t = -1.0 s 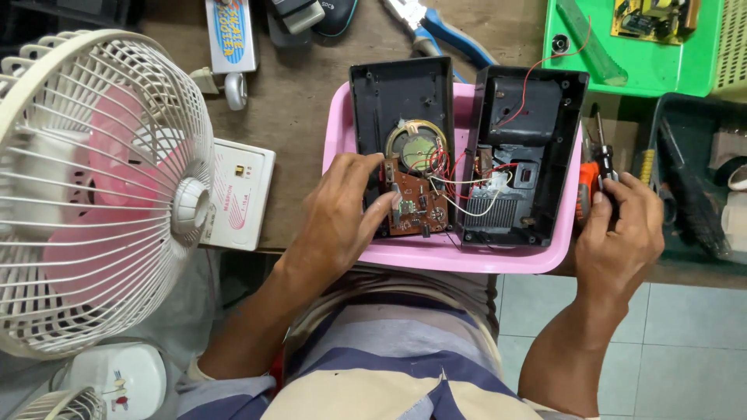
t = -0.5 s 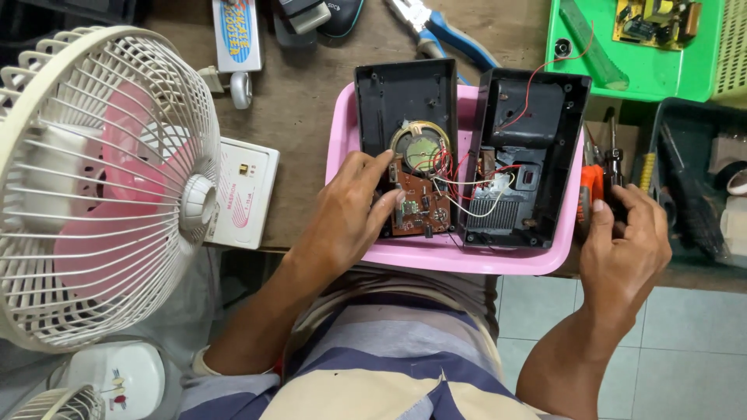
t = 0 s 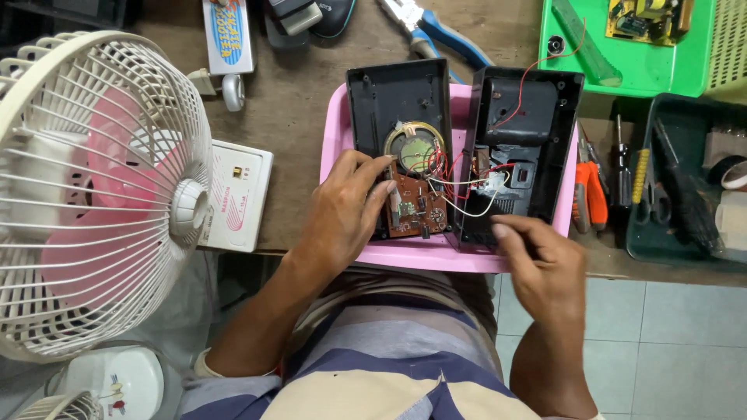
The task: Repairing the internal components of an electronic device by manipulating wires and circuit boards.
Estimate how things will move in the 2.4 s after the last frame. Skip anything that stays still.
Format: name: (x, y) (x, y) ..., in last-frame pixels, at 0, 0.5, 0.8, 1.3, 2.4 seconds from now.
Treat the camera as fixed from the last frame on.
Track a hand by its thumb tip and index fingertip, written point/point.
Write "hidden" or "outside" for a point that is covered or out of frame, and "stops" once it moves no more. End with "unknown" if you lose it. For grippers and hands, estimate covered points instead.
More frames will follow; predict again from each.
left hand: (390, 183)/(391, 159) (389, 183)/(391, 163) (387, 181)/(388, 161) (383, 181)/(386, 160) (382, 190)/(369, 161)
right hand: (500, 226)/(498, 218) (449, 219)/(442, 211) (450, 218)/(442, 217) (447, 218)/(442, 215) (442, 234)/(445, 212)

